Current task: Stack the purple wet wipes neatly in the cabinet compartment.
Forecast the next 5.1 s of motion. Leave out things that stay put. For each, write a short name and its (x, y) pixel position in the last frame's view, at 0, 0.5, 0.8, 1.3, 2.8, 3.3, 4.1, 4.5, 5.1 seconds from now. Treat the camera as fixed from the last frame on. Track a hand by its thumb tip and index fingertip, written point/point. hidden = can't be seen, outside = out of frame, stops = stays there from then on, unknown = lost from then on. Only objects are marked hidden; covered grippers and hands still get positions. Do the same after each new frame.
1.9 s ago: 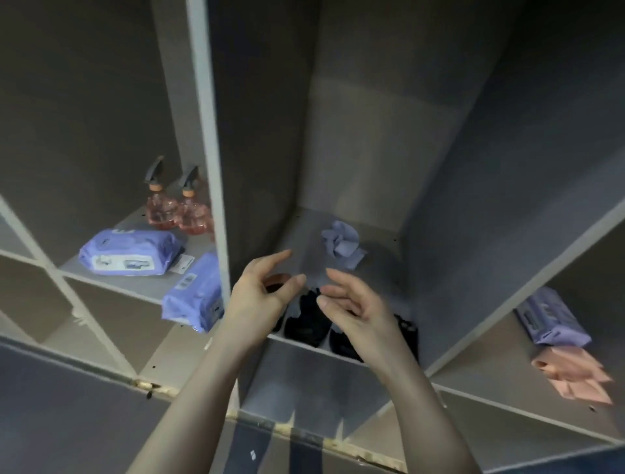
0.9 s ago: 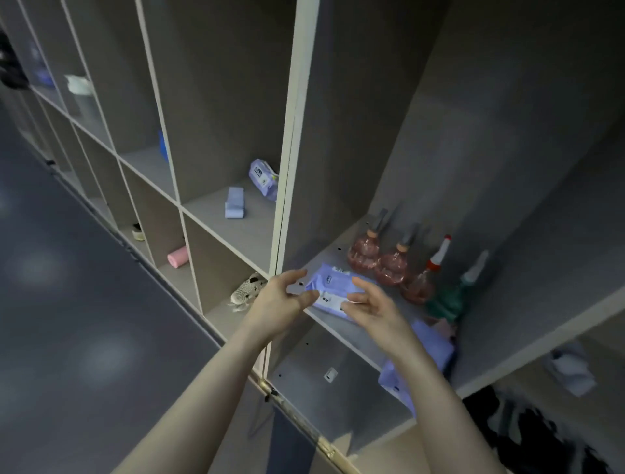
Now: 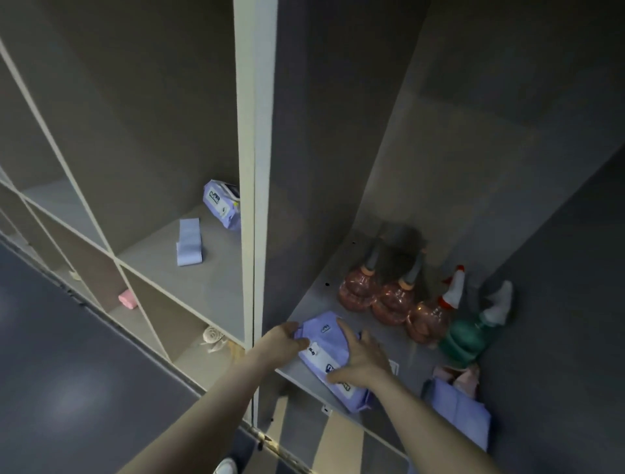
purple wet wipes pack: (332, 360) (340, 350) (291, 371) (182, 328) (149, 237) (164, 231) (161, 232) (158, 234) (149, 230)
purple wet wipes pack: (223, 203) (223, 203) (223, 203) (223, 203) (223, 203) (223, 203) (222, 201) (198, 234) (189, 247)
light blue resistance band: (189, 241) (189, 241) (189, 241) (189, 241) (206, 236) (249, 238) (242, 244) stops
left hand: (307, 341)/(303, 332) (366, 332)/(335, 314) (305, 364)/(286, 330) (169, 285)/(157, 320) (150, 230)/(154, 201) (151, 255)/(163, 224) (166, 230)/(178, 205) (167, 226)/(176, 202) (141, 250)/(156, 217)
right hand: (328, 375)/(339, 315) (334, 341)/(353, 313) (278, 393)/(324, 323) (142, 345)/(203, 275) (213, 261)/(221, 263) (224, 246)/(232, 239) (219, 222)/(238, 192) (183, 242)/(206, 235) (162, 252)/(207, 235)

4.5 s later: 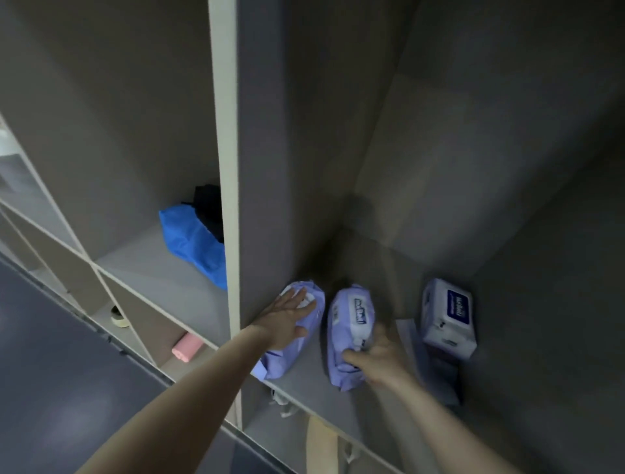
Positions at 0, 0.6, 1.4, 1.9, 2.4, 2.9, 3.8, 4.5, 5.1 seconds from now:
purple wet wipes pack: (291, 330) (290, 333) (278, 325) stops
purple wet wipes pack: (351, 335) (337, 351) (334, 352) (329, 348) (332, 342) stops
purple wet wipes pack: (448, 318) (448, 318) (448, 318) (448, 318) (449, 310) (447, 313) (368, 374) (365, 383) (368, 378)
left hand: (306, 322)/(310, 286) (290, 367)/(296, 314) (339, 367)/(315, 328) (330, 383)/(339, 332) (339, 378)/(340, 330) (327, 367)/(338, 330) (328, 358)/(338, 334) (326, 358)/(337, 333) (372, 332)/(370, 292)
right hand: (342, 353)/(359, 336) (322, 372)/(354, 332) (332, 358)/(360, 335) (326, 364)/(347, 322) (430, 320)/(466, 308) (420, 326)/(465, 311) (384, 324)/(390, 319) (357, 363)/(386, 341) (405, 348)/(434, 305)

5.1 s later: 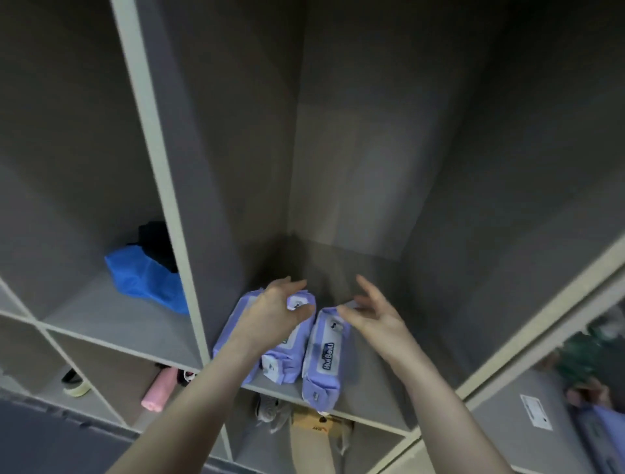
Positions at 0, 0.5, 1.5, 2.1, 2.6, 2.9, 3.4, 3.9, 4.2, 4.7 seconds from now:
purple wet wipes pack: (603, 435) (603, 435) (603, 435) (593, 435) outside outside (361, 448) (373, 379) (360, 384) (360, 381)
left hand: (312, 303)/(306, 275) (420, 362)/(423, 336) outside/(618, 441) (603, 425)/(578, 392) outside/(598, 419) outside (392, 463)/(367, 393) (379, 356)/(378, 332) (329, 367)/(330, 349) (325, 359)/(333, 335)
right hand: (338, 307)/(356, 273) (419, 378)/(430, 334) outside (613, 442)/outside outside outside outside/(394, 405) (381, 385)/(385, 360) (367, 391)/(373, 364) (369, 392)/(376, 357)

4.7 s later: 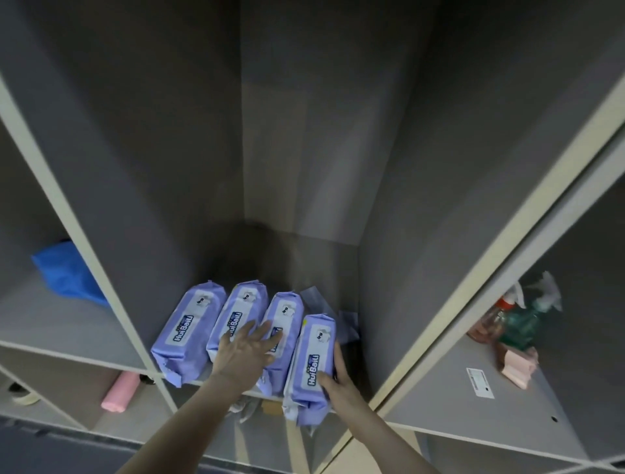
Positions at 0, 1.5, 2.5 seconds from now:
left hand: (272, 349)/(282, 324) outside outside
right hand: (317, 378)/(325, 343) outside outside

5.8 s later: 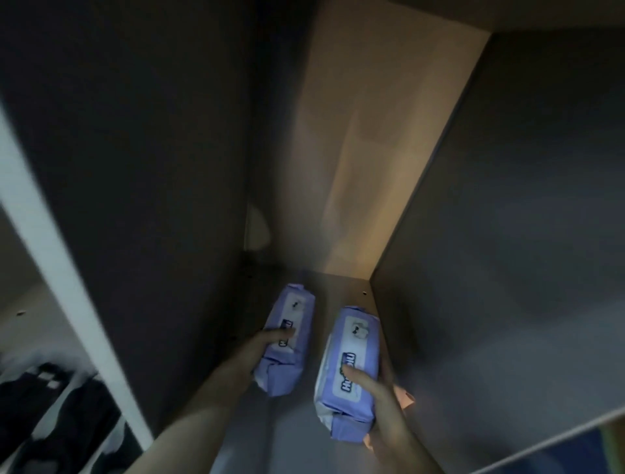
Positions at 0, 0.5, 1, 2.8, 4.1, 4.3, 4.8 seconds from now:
purple wet wipes pack: (286, 338) (284, 442) hidden hidden outside outside outside
purple wet wipes pack: (349, 371) (368, 447) hidden outside outside outside outside
left hand: (298, 343)/(296, 339) (291, 461)/(293, 386) unknown
right hand: (340, 375)/(359, 343) outside/(371, 403) unknown

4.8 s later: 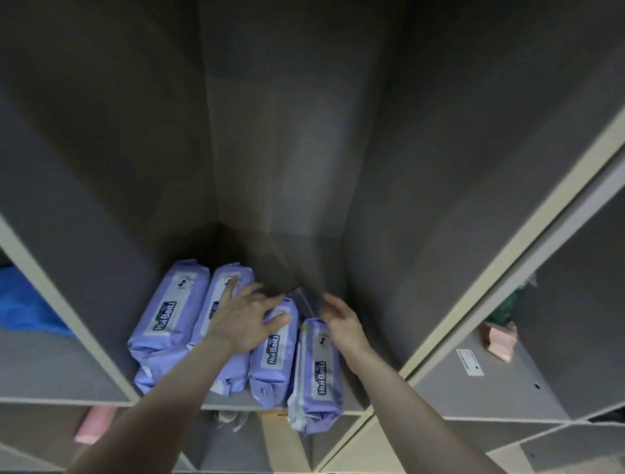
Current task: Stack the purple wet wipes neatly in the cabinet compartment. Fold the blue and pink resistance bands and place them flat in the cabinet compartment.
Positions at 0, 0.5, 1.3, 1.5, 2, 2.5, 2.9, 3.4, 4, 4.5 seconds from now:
light blue resistance band: (307, 301) (305, 300) (316, 275) (334, 279) (425, 430) outside hidden hidden outside outside
left hand: (286, 316)/(283, 291) (289, 309)/(286, 287) (300, 303)/(295, 283) (329, 311)/(296, 244) (327, 299)/(327, 307) (505, 431)/(486, 351) outside outside outside outside
right hand: (322, 314)/(322, 297) (324, 314)/(318, 312) (329, 278)/(322, 268) (337, 274)/(328, 253) (381, 372)/(362, 314) (486, 409)/(466, 362) outside outside outside outside

